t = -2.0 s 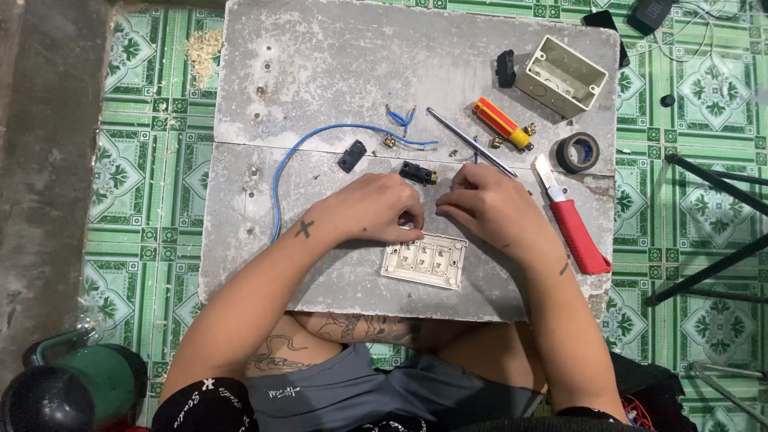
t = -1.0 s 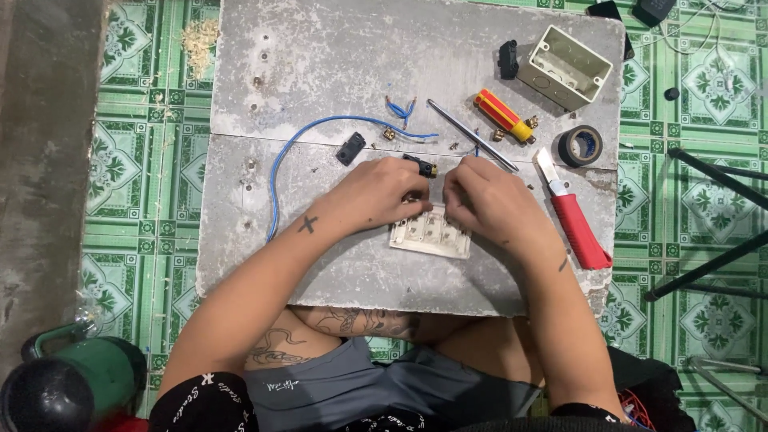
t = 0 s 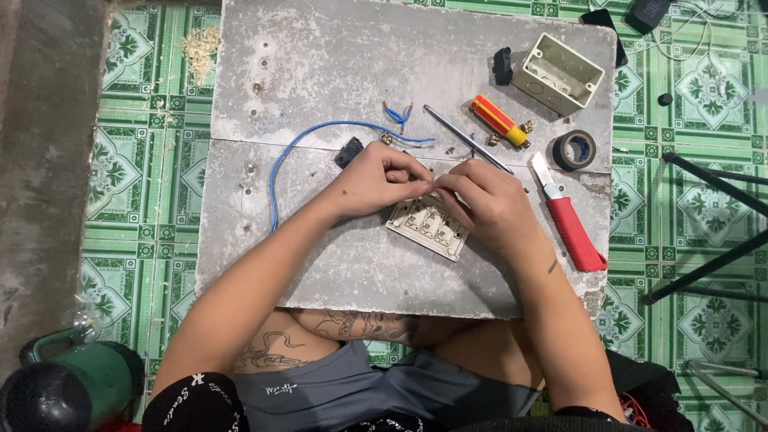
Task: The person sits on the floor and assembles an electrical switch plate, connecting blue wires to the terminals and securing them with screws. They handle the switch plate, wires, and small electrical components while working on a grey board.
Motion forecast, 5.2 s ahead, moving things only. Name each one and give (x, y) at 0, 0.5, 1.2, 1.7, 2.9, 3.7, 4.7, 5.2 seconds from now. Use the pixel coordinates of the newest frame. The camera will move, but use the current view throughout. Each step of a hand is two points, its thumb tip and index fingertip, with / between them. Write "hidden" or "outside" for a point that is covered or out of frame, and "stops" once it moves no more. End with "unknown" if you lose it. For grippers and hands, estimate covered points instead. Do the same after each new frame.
left hand: (424, 192)/(432, 189) (423, 192)/(428, 192) (397, 244)/(415, 186) (404, 249)/(418, 181) stops
right hand: (438, 185)/(436, 182) (437, 187)/(434, 187) (423, 221)/(435, 223) (418, 227)/(433, 229) (428, 231)/(439, 234) (434, 233)/(436, 231) (437, 214)/(435, 215) (454, 188)/(448, 181)

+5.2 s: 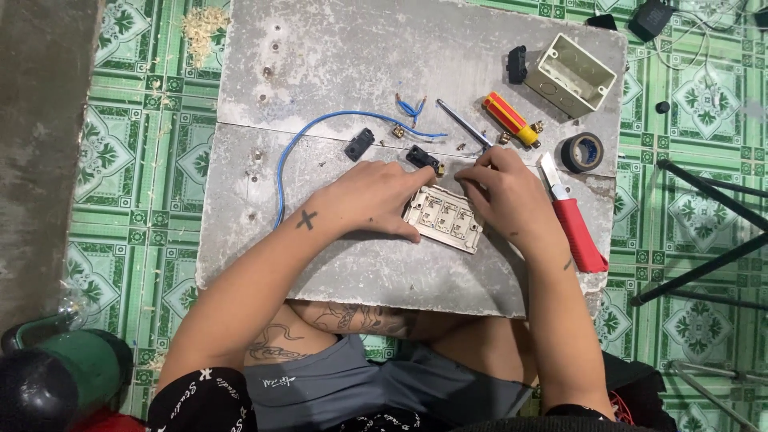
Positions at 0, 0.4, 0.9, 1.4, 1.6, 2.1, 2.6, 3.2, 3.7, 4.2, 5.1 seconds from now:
right hand: (467, 185)/(462, 177) (478, 197)/(462, 186) (475, 200)/(458, 189) (471, 183)/(470, 178) (471, 180)/(472, 177) (482, 165)/(479, 159) (490, 168)/(490, 157) (478, 165)/(482, 143) (479, 168)/(482, 145) (480, 179)/(472, 158) (459, 204)/(452, 194)

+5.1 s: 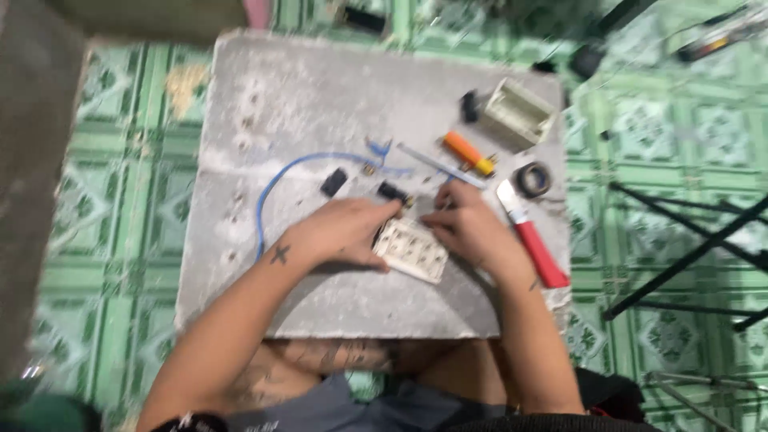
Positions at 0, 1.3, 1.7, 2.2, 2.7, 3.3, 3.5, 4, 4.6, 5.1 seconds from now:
left hand: (386, 270)/(401, 207) (395, 270)/(402, 209) (402, 269)/(403, 211) (418, 220)/(425, 190) (421, 211)/(425, 201) (418, 204)/(421, 202) (413, 204)/(414, 204) (417, 209)/(420, 207) (414, 222)/(414, 221) (401, 265)/(417, 212)
right hand: (431, 230)/(424, 222) (424, 209)/(429, 210) (427, 210)/(430, 207) (426, 203)/(425, 202) (426, 202)/(419, 205) (427, 202)/(415, 203) (430, 202)/(416, 201) (426, 206)/(419, 201) (423, 220)/(418, 216) (426, 232)/(432, 227)

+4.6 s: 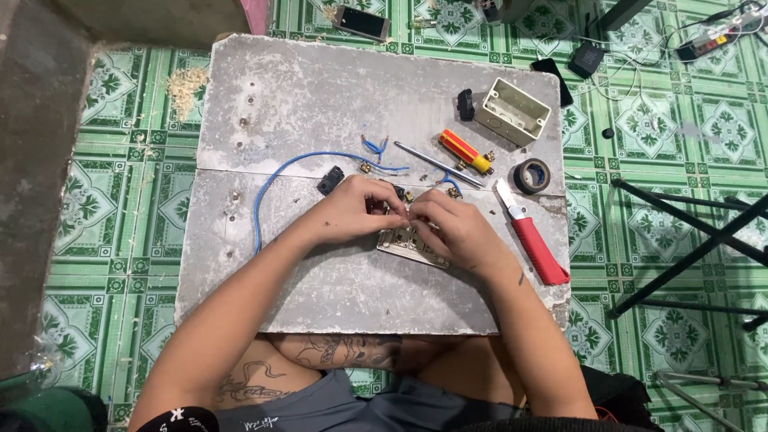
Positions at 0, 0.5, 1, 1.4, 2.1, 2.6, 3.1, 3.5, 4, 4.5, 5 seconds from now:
left hand: (405, 221)/(405, 220) (393, 265)/(408, 211) (391, 259)/(405, 207) stops
right hand: (415, 219)/(409, 215) (418, 231)/(424, 226) (411, 240)/(418, 238) (411, 241)/(417, 236) (410, 242)/(409, 239) (413, 241)/(408, 235) (413, 247)/(411, 237) (410, 244)/(410, 237) (409, 243)/(409, 237) (411, 246)/(410, 237) (416, 245)/(408, 234)

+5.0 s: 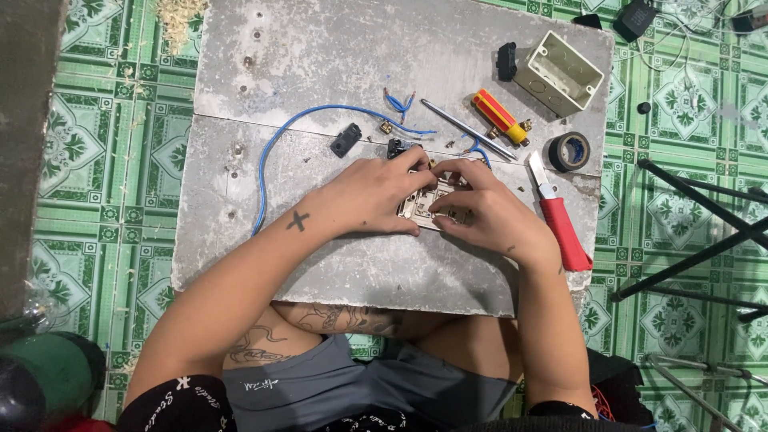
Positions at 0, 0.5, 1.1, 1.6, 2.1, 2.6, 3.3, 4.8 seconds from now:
right hand: (440, 221)/(433, 208) (445, 213)/(436, 204) (431, 259)/(447, 221) (434, 255)/(452, 219) (434, 255)/(448, 220) (435, 255)/(447, 220) (438, 251)/(445, 220) (445, 251)/(446, 220)

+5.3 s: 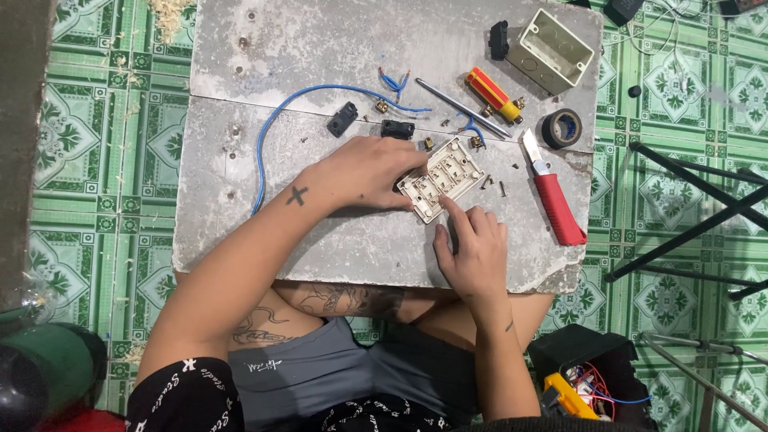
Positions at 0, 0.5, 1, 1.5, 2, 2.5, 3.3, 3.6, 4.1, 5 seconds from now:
white switch plate: (440, 180) (440, 180) (439, 179) (441, 179) (441, 179) (441, 179) (430, 220) (413, 229) (395, 215) (391, 215)
left hand: (409, 209)/(421, 172) (409, 209)/(419, 173) (408, 210)/(418, 173) (408, 210)/(416, 174) (408, 209)/(417, 176) (408, 210)/(418, 176) (393, 248)/(400, 220) (391, 265)/(389, 231) (384, 258)/(379, 229) (382, 257)/(378, 229)
right hand: (440, 226)/(440, 197) (441, 225)/(441, 199) (439, 225)/(443, 194) (440, 224)/(440, 196) (441, 223)/(438, 197) (444, 222)/(439, 195) (469, 227)/(466, 204) (458, 196)/(449, 181) (435, 184)/(418, 166) (448, 182)/(456, 181)

